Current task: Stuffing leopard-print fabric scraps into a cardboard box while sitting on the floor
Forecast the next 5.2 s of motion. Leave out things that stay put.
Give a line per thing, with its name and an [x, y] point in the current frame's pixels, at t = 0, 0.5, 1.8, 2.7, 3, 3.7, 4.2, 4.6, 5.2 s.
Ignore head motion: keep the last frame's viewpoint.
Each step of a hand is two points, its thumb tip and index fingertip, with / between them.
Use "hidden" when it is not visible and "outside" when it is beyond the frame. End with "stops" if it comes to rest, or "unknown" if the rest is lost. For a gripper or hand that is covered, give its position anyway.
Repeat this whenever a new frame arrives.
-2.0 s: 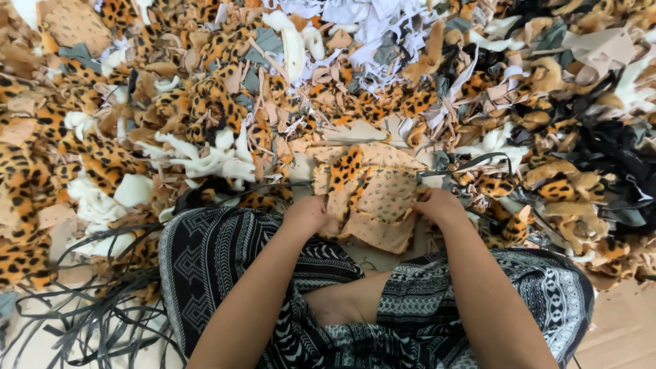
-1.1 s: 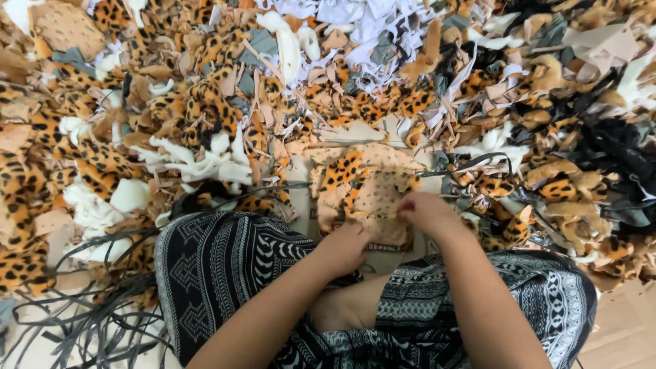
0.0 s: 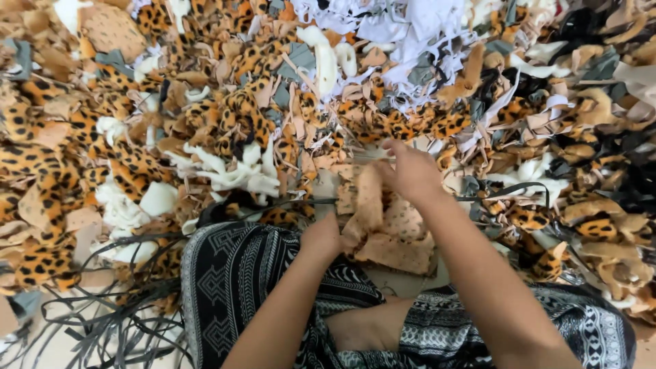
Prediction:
tan spotted fabric piece: [400, 228] [400, 228] [375, 211] [405, 224] stops
leopard-print fabric strip: [366, 203] [366, 200] [355, 188] [364, 191] stops
ragged white fleece scrap: [217, 170] [217, 170] [217, 170] [266, 108] [296, 151] [407, 137] [494, 205] [533, 239] [457, 232]
left hand: [351, 237]/[335, 227] [349, 246]/[347, 243] [340, 196]/[341, 197] [279, 156]/[310, 134] [223, 133]/[241, 120] [408, 120]/[397, 154] [401, 211]/[412, 238] [405, 228]/[398, 223] [405, 241]/[403, 200]
right hand: [377, 166]/[382, 150] [384, 250]/[376, 242] [380, 196]/[396, 170] [298, 78]/[296, 76] [368, 149]/[364, 142] [428, 124]/[425, 101] [531, 173]/[516, 166] [567, 196]/[563, 183] [475, 202]/[467, 194]

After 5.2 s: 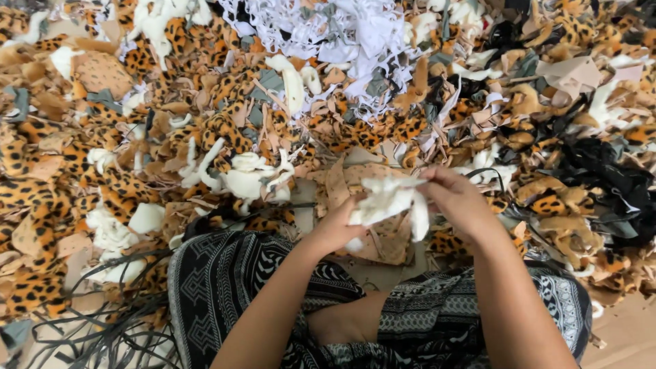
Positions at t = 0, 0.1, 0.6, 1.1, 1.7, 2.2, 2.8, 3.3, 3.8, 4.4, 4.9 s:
ragged white fleece scrap: [392, 201] [383, 211] [371, 229] [367, 229] [360, 216] [300, 202] stops
stringy white fleece scrap: [246, 176] [246, 176] [246, 176] [246, 176] [246, 176] [244, 169] [261, 162] [286, 154] [220, 154] [287, 124] [430, 141]
left hand: [369, 230]/[366, 195] [358, 229]/[352, 204] [342, 230]/[339, 227] [347, 238]/[342, 236] [358, 224]/[363, 213] [267, 184]/[266, 175] [248, 157]/[252, 157] [268, 149]/[267, 148] [265, 165]/[273, 155] [283, 138]/[281, 112] [425, 145]/[432, 115]
right hand: [423, 187]/[418, 182] [414, 199]/[410, 199] [400, 227]/[403, 222] [394, 242]/[391, 236] [389, 236]/[372, 221] [365, 208]/[368, 208] [269, 170]/[254, 135] [349, 153]/[346, 145] [277, 186]/[268, 176] [318, 129]/[315, 114] [412, 167]/[419, 139]

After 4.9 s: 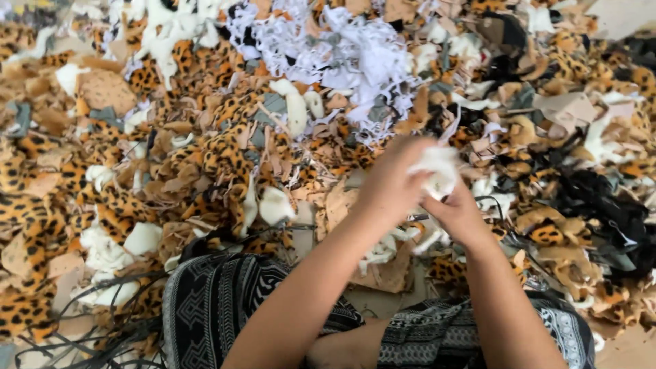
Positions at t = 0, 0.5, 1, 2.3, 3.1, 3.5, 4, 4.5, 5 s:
ragged white fleece scrap: [383, 249] [383, 249] [383, 249] [361, 256] [336, 250] stops
stringy white fleece scrap: [436, 172] [391, 186] [380, 206] [348, 208] stops
small leopard-print scrap: hidden hidden hidden hidden hidden [302, 154] [377, 188] [367, 258] [368, 261]
left hand: [430, 176]/[438, 147] [364, 180]/[366, 160] [366, 212]/[359, 189] [349, 262]/[345, 261] [281, 221]/[278, 225] [281, 177]/[276, 180] [330, 210]/[329, 210] [360, 262]/[359, 251] [365, 241]/[361, 239]
right hand: [415, 195]/[423, 167] [397, 201]/[401, 173] [387, 219]/[397, 193] [382, 269]/[377, 267] [328, 201]/[319, 184] [303, 161]/[306, 148] [371, 195]/[382, 179] [368, 266]/[370, 251] [370, 246]/[372, 241]

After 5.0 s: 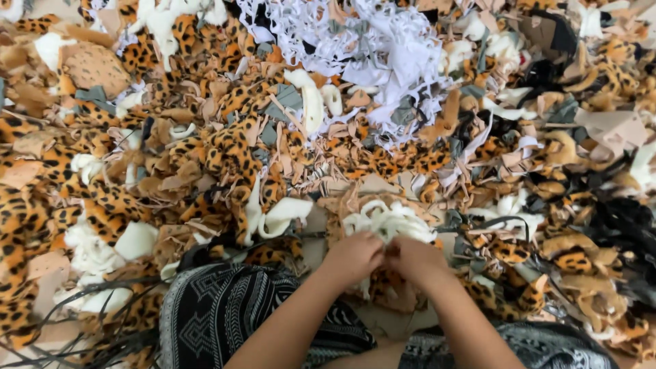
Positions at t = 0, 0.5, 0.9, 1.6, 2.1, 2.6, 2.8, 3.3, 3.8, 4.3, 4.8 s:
bunch of thin beige scraps: hidden [319, 171] [324, 170] [346, 152] [345, 150] [408, 187] [394, 258] [389, 262] [390, 267] stops
bunch of brown furry scraps: hidden hidden hidden hidden hidden hidden hidden hidden hidden [287, 145] [329, 142]
left hand: [383, 257]/[378, 253] [332, 206]/[330, 207] [314, 202]/[309, 196] [312, 166]/[315, 170] [324, 176]/[321, 169] [339, 191]/[331, 162] [357, 210]/[362, 202] [380, 270]/[378, 265] [327, 204]/[335, 201] [282, 169]/[277, 159] [294, 165]/[289, 151]
right hand: [388, 263]/[389, 255] [316, 187]/[322, 158] [330, 167]/[329, 155] [349, 142]/[358, 137] [353, 134]/[360, 137] [408, 196]/[412, 191] [392, 251]/[399, 224] [392, 267]/[387, 248] [348, 207]/[344, 200] [298, 141]/[288, 134] [323, 147]/[332, 139]

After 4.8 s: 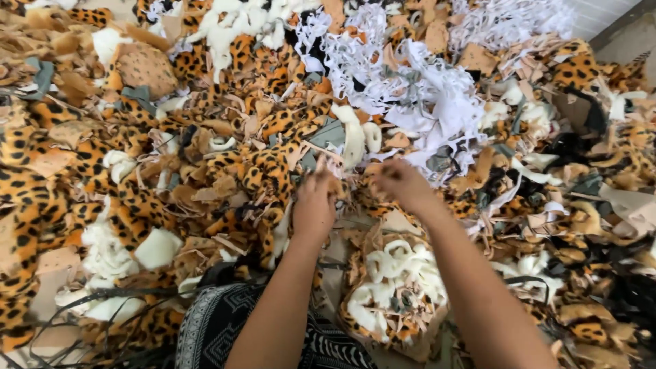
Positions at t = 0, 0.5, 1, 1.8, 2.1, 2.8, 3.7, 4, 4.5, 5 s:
bunch of brown furry scraps: [375, 179] [343, 170] [440, 108] [517, 278] [430, 261] [454, 314] [387, 267] [378, 265] [384, 259] [384, 259]
left hand: [333, 195]/[329, 180] [325, 180]/[328, 177] [331, 175]/[335, 168] [475, 289]/[451, 291] [448, 256]/[448, 261] [455, 324]/[466, 293] [379, 300]/[372, 287] [369, 295]/[367, 284] [390, 317]/[375, 283] [398, 318]/[381, 280]
right hand: [370, 184]/[376, 176] [350, 175]/[350, 168] [460, 106]/[465, 96] [548, 289]/[550, 272] [444, 313]/[444, 287] [460, 325]/[467, 295] [405, 303]/[414, 288] [391, 317]/[386, 302] [377, 270]/[378, 242] [453, 254]/[445, 240]

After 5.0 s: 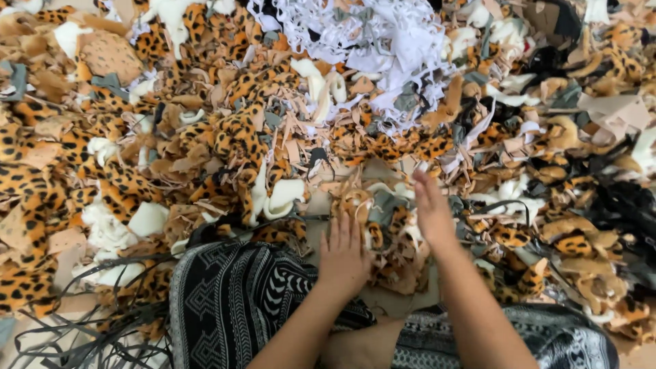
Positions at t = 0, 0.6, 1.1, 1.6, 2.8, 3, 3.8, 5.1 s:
small white fleece piece: [284, 197] [284, 197] [284, 197] [284, 197] [375, 227] [379, 215] [394, 215] [351, 200]
left hand: [373, 251]/[355, 220] [380, 225]/[374, 197] [385, 241]/[375, 204] [383, 244]/[375, 218] [378, 232]/[382, 209] [369, 237]/[360, 218] [360, 211]/[357, 202] [316, 135]/[323, 117]
right hand: [416, 182]/[412, 172] [382, 226]/[393, 202] [419, 219]/[425, 208] [392, 244]/[394, 234] [380, 232]/[381, 225] [407, 209]/[404, 207] [418, 214]/[422, 203] [318, 106]/[325, 104]

